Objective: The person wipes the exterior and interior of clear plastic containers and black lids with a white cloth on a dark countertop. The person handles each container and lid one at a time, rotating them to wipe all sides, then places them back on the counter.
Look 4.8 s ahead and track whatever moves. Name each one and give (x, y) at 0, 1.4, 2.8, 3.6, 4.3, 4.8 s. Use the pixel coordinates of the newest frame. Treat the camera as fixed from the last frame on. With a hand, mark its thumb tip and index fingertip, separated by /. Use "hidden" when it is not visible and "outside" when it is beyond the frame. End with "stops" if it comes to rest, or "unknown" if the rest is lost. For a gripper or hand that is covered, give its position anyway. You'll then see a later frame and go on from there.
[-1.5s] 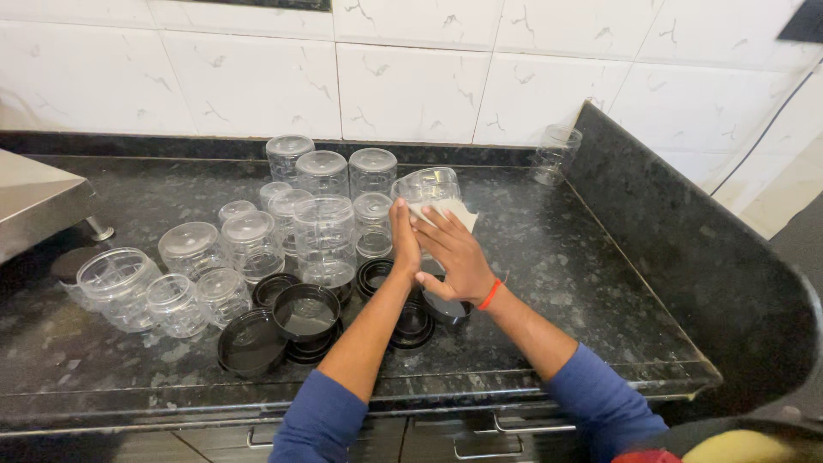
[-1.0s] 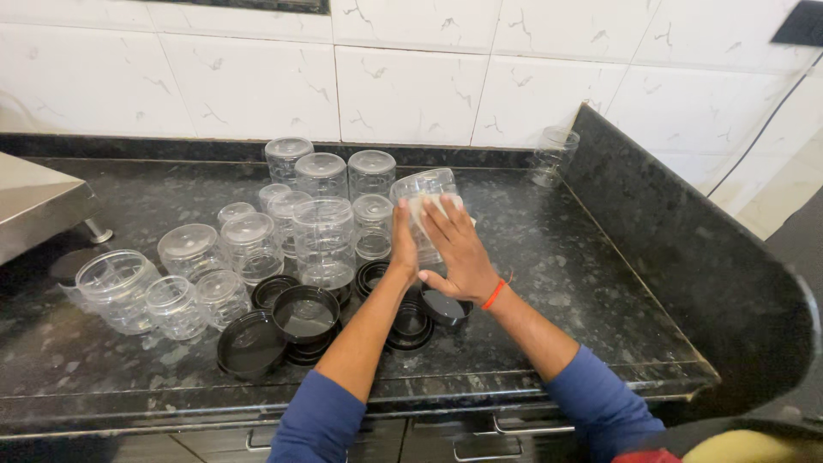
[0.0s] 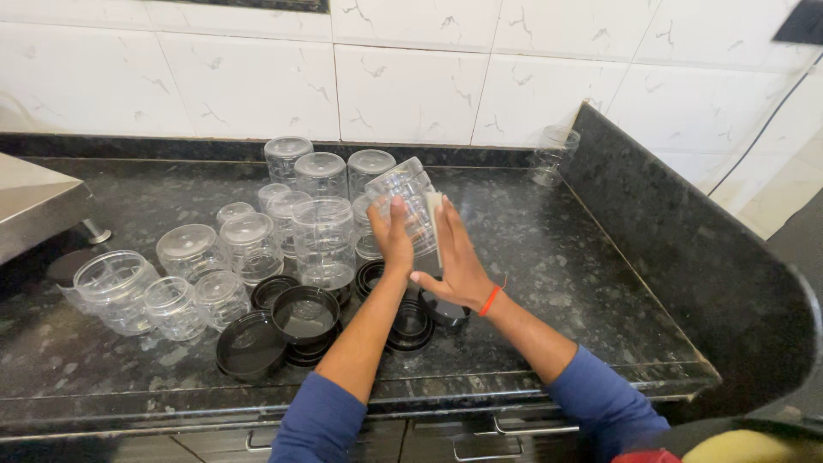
clear plastic jar: (408, 206) (418, 206) (440, 221) (405, 200) (447, 215) (446, 216)
white cloth: (435, 221) (437, 202) (454, 257) (433, 209) (463, 197) (461, 191)
left hand: (396, 202)/(390, 196) (409, 203)/(389, 190) (402, 214)/(419, 198) (413, 209)/(386, 200) (463, 252)/(425, 193) (455, 252)/(429, 193)
right hand: (411, 273)/(440, 206) (411, 278)/(437, 206) (463, 233)/(436, 214) (440, 243)/(436, 209) (484, 212)/(470, 200) (469, 212)/(461, 190)

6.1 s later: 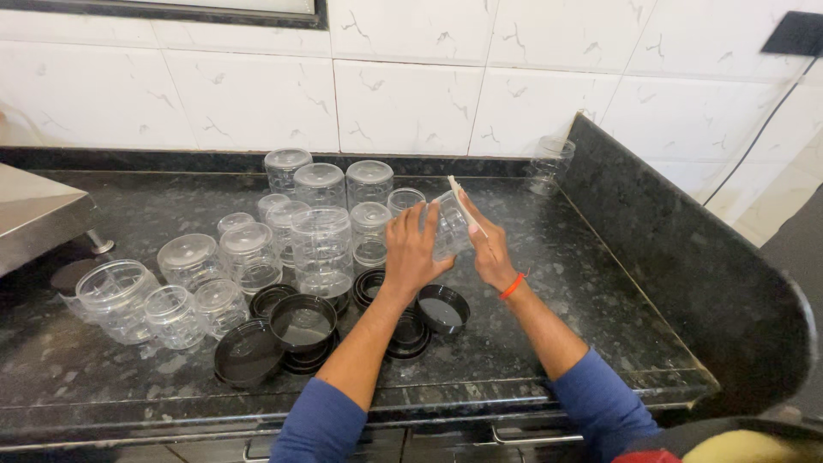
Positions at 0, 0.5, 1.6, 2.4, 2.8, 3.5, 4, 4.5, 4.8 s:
clear plastic jar: (447, 224) (432, 212) (406, 206) (412, 209) (425, 210) (421, 208) (439, 200) (423, 203) (421, 206)
white cloth: (464, 206) (481, 230) (439, 256) (419, 236) (427, 238) (417, 240) (442, 226) (445, 243) (438, 241)
left hand: (451, 256)/(433, 201) (453, 241)/(402, 195) (395, 211)/(390, 206) (389, 210)/(404, 207) (403, 213)/(413, 210) (402, 214)/(408, 206) (419, 217)/(415, 212) (421, 219)/(421, 212) (419, 218)/(423, 215)
right hand: (474, 223)/(461, 197) (512, 216)/(504, 211) (455, 236)/(428, 234) (436, 267)/(419, 251) (426, 286)/(414, 243) (427, 280)/(411, 246) (437, 246)/(430, 229) (459, 255)/(433, 227) (442, 273)/(423, 234)

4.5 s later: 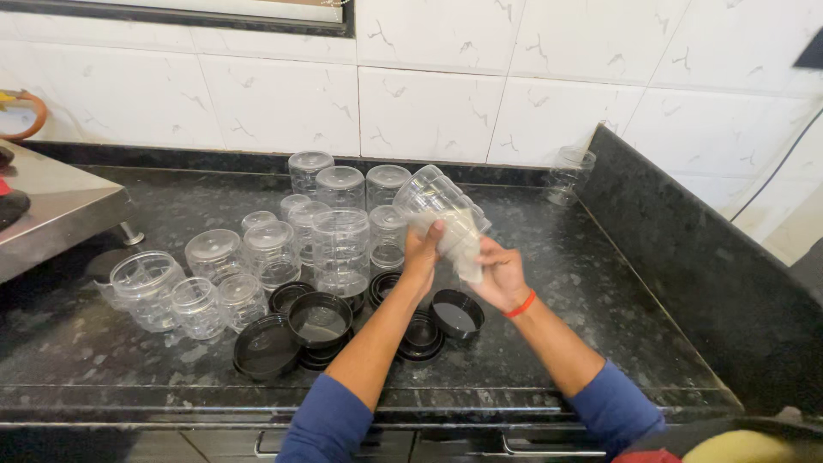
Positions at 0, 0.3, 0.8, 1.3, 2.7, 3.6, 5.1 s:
clear plastic jar: (441, 207) (439, 210) (438, 210) (442, 215) (495, 215) (475, 226) (462, 220)
white cloth: (462, 247) (455, 245) (457, 237) (436, 235) (472, 227) (452, 233) (442, 232)
left hand: (439, 223)/(438, 216) (437, 222)/(440, 219) (437, 227)/(433, 214) (441, 226)/(441, 228) (465, 242)/(465, 229) (467, 247)/(471, 240) (455, 241)/(457, 230)
right hand: (476, 260)/(450, 231) (458, 277)/(440, 238) (477, 246)/(459, 225) (447, 283)/(441, 263) (459, 269)/(469, 218) (453, 288)/(449, 232) (444, 288)/(442, 238)

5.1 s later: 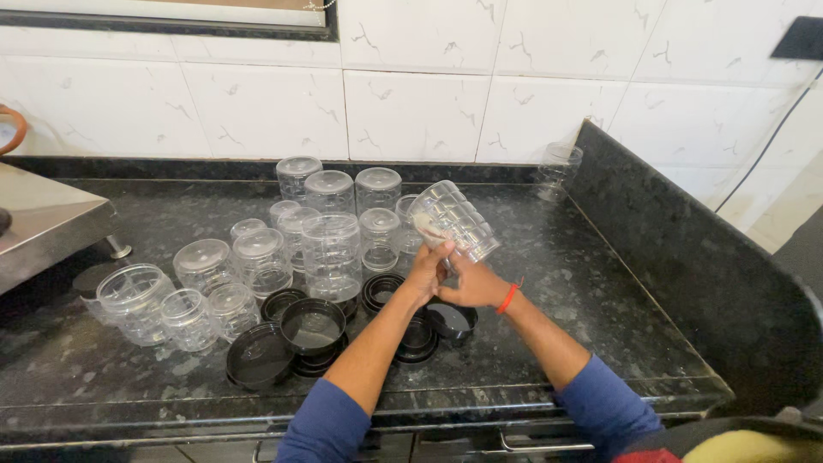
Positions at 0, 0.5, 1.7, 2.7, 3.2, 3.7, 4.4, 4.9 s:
clear plastic jar: (454, 223) (463, 218) (453, 223) (413, 208) (419, 208) (423, 209) (431, 203) (412, 211)
white cloth: (435, 234) (455, 231) (451, 238) (434, 237) (444, 246) (451, 229) (452, 231) (463, 248)
left hand: (447, 243)/(450, 232) (452, 245)/(449, 232) (440, 238)/(449, 238) (404, 222)/(418, 220) (413, 222)/(421, 222) (414, 219)/(428, 225) (420, 222)/(434, 224) (423, 225)/(408, 216)
right hand: (438, 290)/(434, 240) (466, 261)/(462, 221) (453, 275)/(437, 237) (438, 281)/(428, 243) (447, 272)/(436, 241) (441, 270)/(433, 244) (453, 257)/(445, 245) (478, 236)/(468, 234)

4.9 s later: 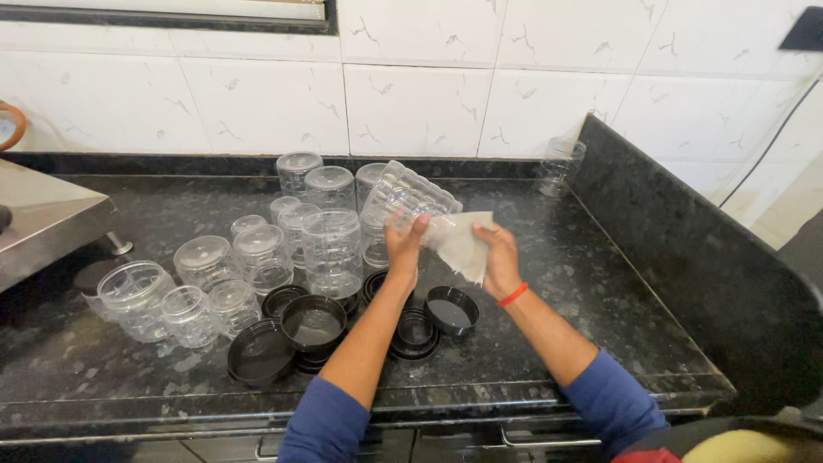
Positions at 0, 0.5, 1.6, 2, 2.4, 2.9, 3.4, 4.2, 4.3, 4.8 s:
clear plastic jar: (411, 205) (416, 211) (433, 209) (436, 212) (450, 216) (469, 181) (508, 150) (523, 163) stops
white cloth: (463, 242) (452, 222) (460, 261) (473, 258) (489, 265) (464, 262) hidden hidden hidden hidden
left hand: (422, 218)/(407, 209) (429, 216)/(429, 220) (444, 235)/(423, 209) (456, 246)/(418, 204) (471, 253)/(428, 207) (476, 220)/(446, 159) (501, 162)/(531, 144) (509, 193)/(517, 179) (511, 196)/(521, 177) (522, 189)/(522, 184)
right hand: (477, 230)/(468, 227) (463, 251)/(451, 233) (463, 242)/(445, 243) (475, 240)/(459, 244) (483, 236)/(477, 237) (471, 262)/(479, 263) (476, 271)/(484, 272) (491, 276)/(494, 271) (494, 277)/(495, 271) (494, 270)/(500, 270)

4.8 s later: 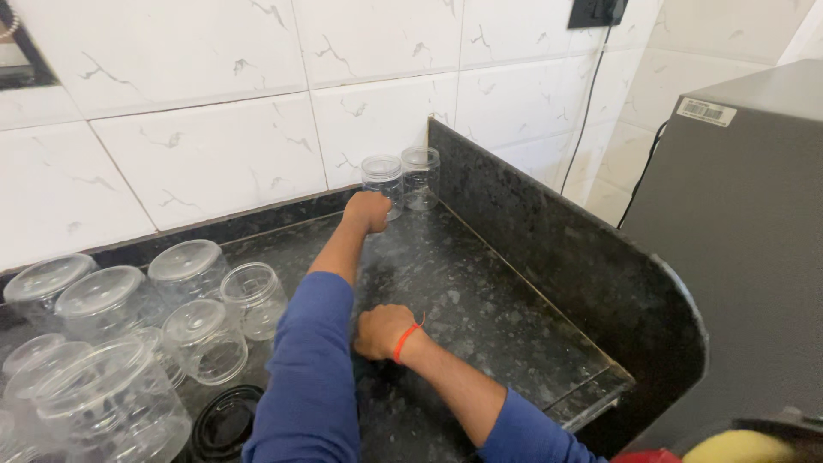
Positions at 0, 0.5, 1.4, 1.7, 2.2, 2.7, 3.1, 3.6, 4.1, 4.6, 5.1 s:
white cloth: hidden hidden (359, 336) (356, 336) (343, 332) (272, 335) (253, 355) (273, 339) (251, 355) (280, 339) (270, 368)
black round lid: (319, 415) (319, 415) (313, 361) (306, 313) (261, 316) (268, 329) (280, 334) (265, 336) (280, 336) (273, 346) (252, 349)
left hand: (380, 222)/(379, 215) (309, 258)/(298, 239) (284, 353)/(269, 356) (299, 346)/(282, 296) (231, 314)/(275, 297) (227, 322)/(276, 301) (232, 325)/(286, 301) (228, 324)/(269, 298) (230, 326)/(284, 303) (252, 342)/(274, 299) (224, 344)/(242, 296)
right hand: (363, 340)/(373, 334) (356, 336)/(369, 328) (340, 339)/(351, 337) (327, 321)/(330, 331) (335, 308)/(329, 317) (305, 347)/(275, 333) (281, 380)/(239, 368) (295, 360)/(262, 336) (289, 375)/(239, 365) (299, 356)/(276, 337) (289, 374)/(272, 375)

